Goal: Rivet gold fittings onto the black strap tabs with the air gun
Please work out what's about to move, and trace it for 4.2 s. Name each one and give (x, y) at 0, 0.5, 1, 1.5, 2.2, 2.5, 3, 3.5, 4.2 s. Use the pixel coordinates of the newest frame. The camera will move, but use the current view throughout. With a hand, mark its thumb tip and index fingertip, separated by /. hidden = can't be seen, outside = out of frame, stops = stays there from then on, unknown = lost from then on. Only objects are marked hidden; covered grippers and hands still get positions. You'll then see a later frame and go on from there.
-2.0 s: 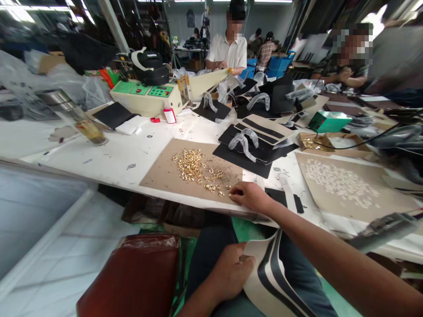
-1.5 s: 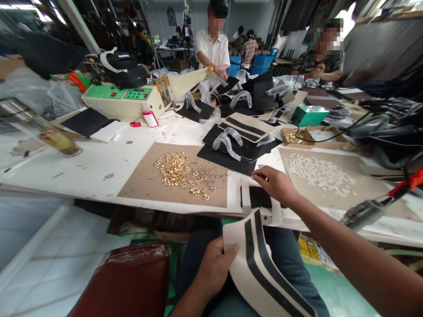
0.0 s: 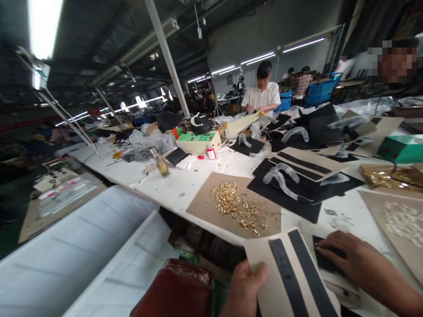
beige and black panel with straps: (291, 280) (293, 274) (311, 309) outside outside outside (350, 308) (350, 309) (340, 302)
gold ring fitting: (317, 246) (320, 245) (324, 243) (327, 242) (327, 242) hidden hidden hidden hidden
left hand: (266, 263)/(275, 261) (264, 245)/(273, 239) (286, 253)/(289, 249) (319, 276)/(316, 271) (330, 292)/(323, 283) (327, 264)/(320, 259) (318, 238)/(313, 237) (317, 236)/(314, 235) (324, 241)/(325, 232)
right hand: (322, 248)/(320, 248) (325, 251)/(323, 256) (330, 248)/(325, 250) (349, 291)/(334, 281) (352, 297)/(340, 285) (341, 267)/(346, 277) (334, 240)/(345, 253) (332, 240)/(342, 249) (331, 238)/(335, 236)

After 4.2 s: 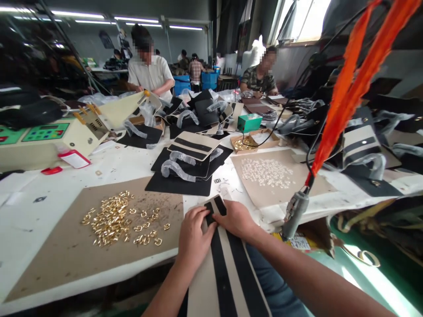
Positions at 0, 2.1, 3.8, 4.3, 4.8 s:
beige and black panel with straps: (225, 269) (229, 269) (227, 267) (227, 276) (226, 278)
grey air gun with orange strap: (295, 213) (295, 213) (290, 215) (217, 187) hidden
left hand: (212, 222)/(211, 214) (217, 229)/(211, 219) stops

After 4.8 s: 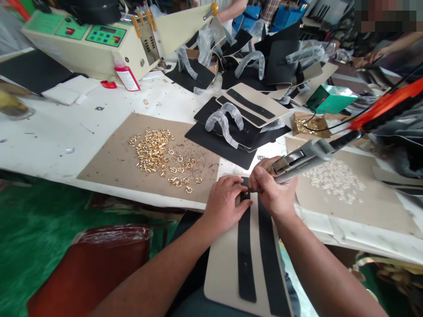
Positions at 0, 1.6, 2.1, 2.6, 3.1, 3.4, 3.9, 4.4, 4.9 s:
beige and black panel with straps: (248, 251) (252, 244) (257, 256) (237, 173) (189, 292) (206, 286) (213, 280) (226, 279) (236, 281)
gold ring fitting: hidden hidden hidden hidden hidden (194, 182) (241, 177) (245, 190) (244, 190)
grey air gun with orange strap: hidden (351, 229) (365, 237) (383, 249) stops
left hand: (250, 202)/(249, 193) (248, 204)/(249, 196) (233, 275)/(246, 249) (210, 216)/(217, 187) (168, 312)/(189, 282) (191, 305)/(209, 277) (199, 297)/(213, 278) (214, 295)/(224, 281) (224, 296)/(234, 276)

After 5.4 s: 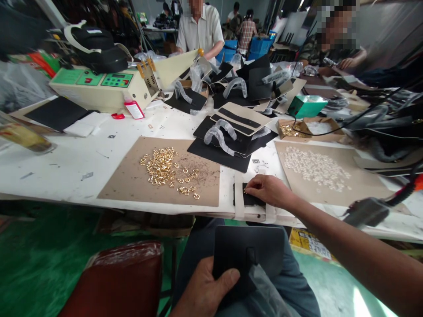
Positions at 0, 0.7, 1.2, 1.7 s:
beige and black panel with straps: (249, 262) (235, 248) (236, 243) (294, 268)
gold ring fitting: (245, 190) (244, 192) (261, 202) (261, 202)
left hand: (241, 270)/(247, 261) (227, 254)/(232, 243) (241, 263)/(239, 237) (259, 254)/(246, 235)
right hand: (247, 189)/(248, 192) (249, 194)/(245, 191) outside/(243, 234) (302, 262)/(285, 259)

